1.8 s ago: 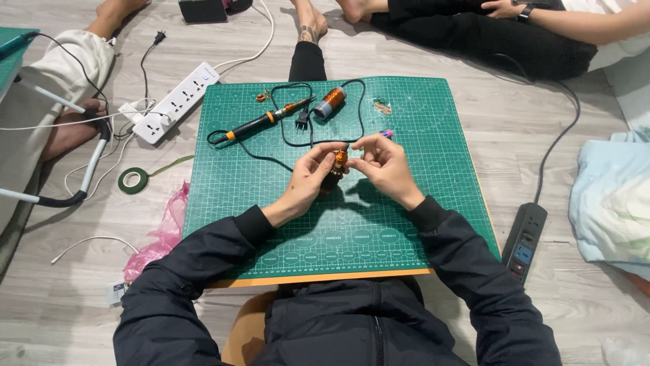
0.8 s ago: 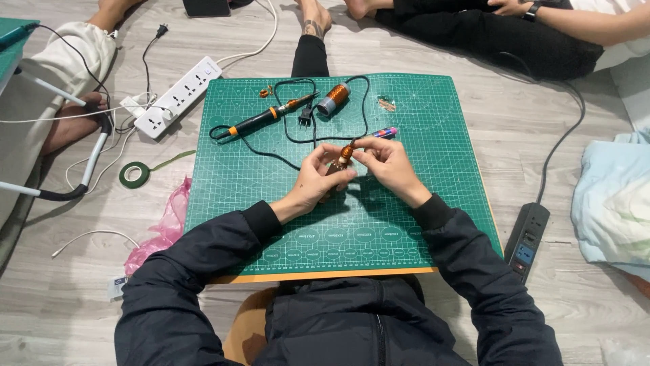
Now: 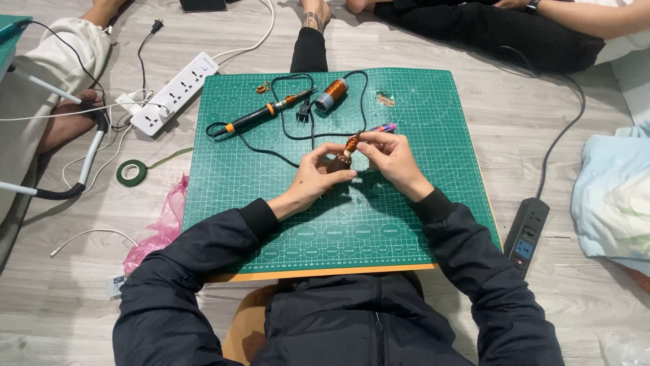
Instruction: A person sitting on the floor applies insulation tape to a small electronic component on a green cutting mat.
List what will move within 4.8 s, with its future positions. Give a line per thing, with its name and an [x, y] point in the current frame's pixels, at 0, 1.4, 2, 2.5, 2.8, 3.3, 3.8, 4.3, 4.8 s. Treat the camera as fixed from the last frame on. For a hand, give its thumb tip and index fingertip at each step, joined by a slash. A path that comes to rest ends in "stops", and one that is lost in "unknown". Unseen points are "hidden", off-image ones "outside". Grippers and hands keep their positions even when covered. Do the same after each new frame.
left hand: [355, 176]/[350, 146] [354, 165]/[342, 148] [356, 169]/[338, 149] [334, 145]/[344, 148] [350, 163]/[341, 148] [332, 148]/[343, 146] [350, 165]/[348, 151] [347, 163]/[345, 148] [334, 151]/[346, 145]

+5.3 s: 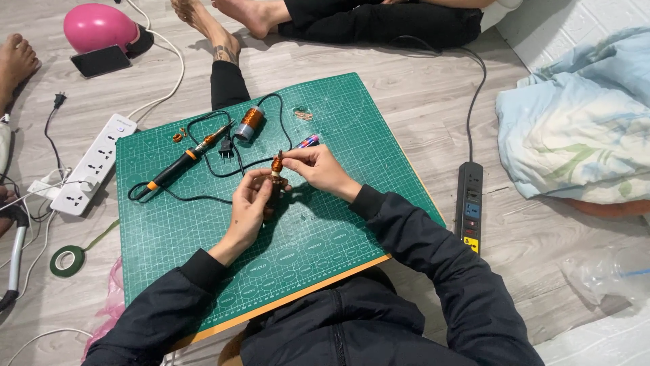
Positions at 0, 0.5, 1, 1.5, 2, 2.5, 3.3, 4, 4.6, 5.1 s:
left hand: [268, 180]/[272, 169] [277, 187]/[269, 169] [286, 190]/[272, 169] [270, 178]/[274, 164] [265, 180]/[270, 161] [269, 180]/[268, 159] [281, 186]/[272, 167] [285, 187]/[273, 163] [274, 179]/[270, 163] [275, 183]/[267, 162]

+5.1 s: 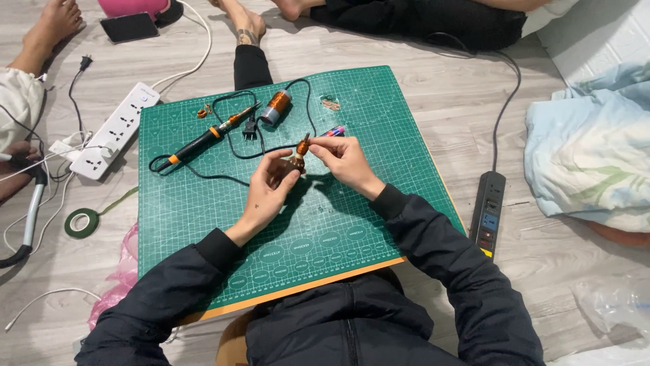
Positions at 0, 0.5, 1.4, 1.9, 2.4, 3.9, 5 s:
small motor armature with copper windings: [296, 164] [296, 162] [298, 165] [293, 172] [256, 173] [227, 169] [237, 171]
left hand: [297, 172]/[291, 150] [294, 168]/[295, 149] [303, 178]/[295, 148] [293, 161]/[299, 147] [242, 140]/[258, 160] [186, 144]/[211, 151] [209, 130]/[235, 151]
right hand: [313, 147]/[304, 140] [314, 147]/[305, 139] [314, 144]/[306, 137] [302, 155]/[296, 145] [293, 169]/[295, 179] [269, 216]/[269, 216] [306, 164]/[305, 153]

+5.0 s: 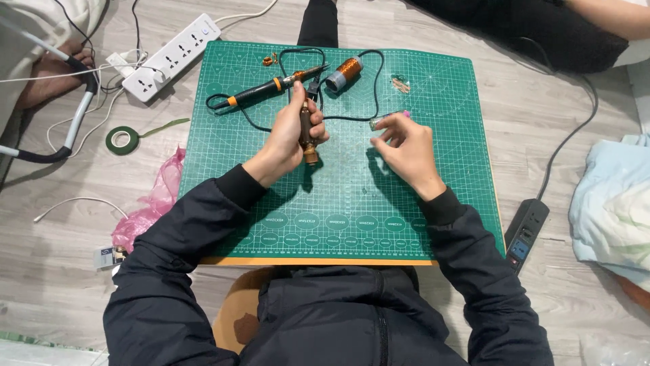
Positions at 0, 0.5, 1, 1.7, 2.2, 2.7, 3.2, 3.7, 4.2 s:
small motor armature with copper windings: [307, 130] [307, 134] [338, 170] [369, 193] [355, 166] [326, 130] [361, 183] [339, 141] [347, 155]
left hand: [292, 80]/[310, 108] [310, 84]/[321, 111] [360, 152]/[362, 146] [389, 198]/[396, 179] [377, 167]/[370, 159] [337, 108]/[329, 105] [376, 188]/[371, 148] [363, 142]/[357, 131] [367, 156]/[365, 143]
right hand: [372, 141]/[376, 129] [395, 118]/[393, 113] [384, 129]/[383, 125] [384, 127]/[394, 129] [401, 120]/[402, 117] [373, 151]/[362, 147] [373, 136]/[385, 142] [392, 139]/[398, 155] [376, 143]/[374, 149]

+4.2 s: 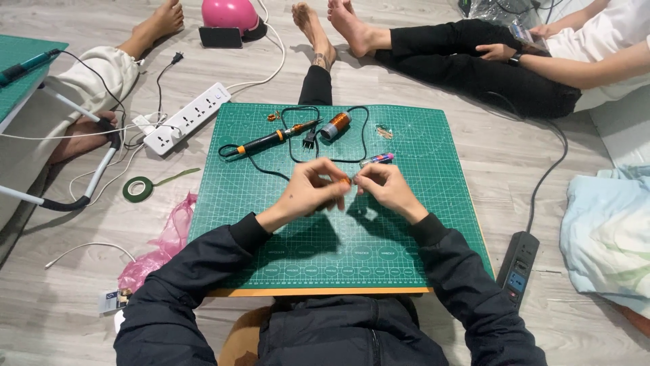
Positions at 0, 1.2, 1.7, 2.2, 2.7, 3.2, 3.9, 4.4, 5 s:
small motor armature with copper windings: [329, 188] [333, 182] [337, 191] [345, 193] [343, 196] [345, 199] [345, 196] [344, 194] [347, 191]
left hand: [346, 188]/[344, 178] [342, 169]/[342, 160] [345, 179]/[337, 174] [346, 176]/[357, 173] [347, 185]/[350, 182] [356, 196]/[354, 185] [357, 193]/[358, 184] [355, 195]/[355, 182] [358, 198]/[362, 182]

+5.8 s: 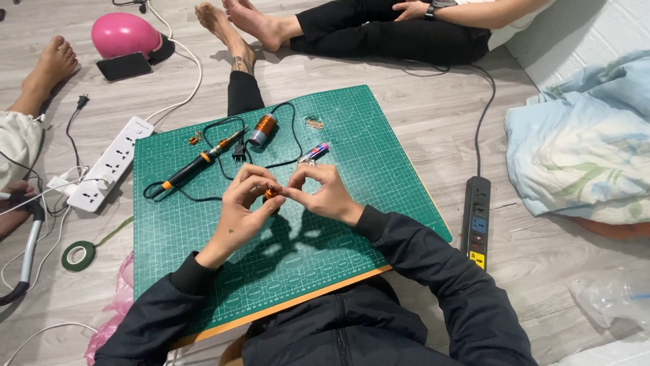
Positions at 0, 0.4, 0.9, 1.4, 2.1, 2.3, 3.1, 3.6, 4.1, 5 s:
small motor armature with copper windings: [271, 197] [271, 199] [269, 196] [270, 192] [270, 191] [264, 190] [253, 196] [245, 192] stops
left hand: [282, 195]/[280, 186] [263, 184]/[278, 186] [284, 196]/[280, 183] [274, 190]/[277, 180] [282, 188]/[285, 182] [273, 186]/[278, 190] [218, 164]/[236, 172] [203, 161]/[222, 168] [205, 164]/[225, 169] [206, 170]/[224, 173]
right hand: [282, 191]/[289, 191] [280, 190]/[286, 190] [280, 192]/[286, 191] [281, 186]/[283, 186] [282, 187]/[284, 186] [281, 187]/[282, 183] [278, 204]/[276, 202] [274, 199]/[265, 188] [277, 199]/[275, 201] [287, 198]/[285, 199]

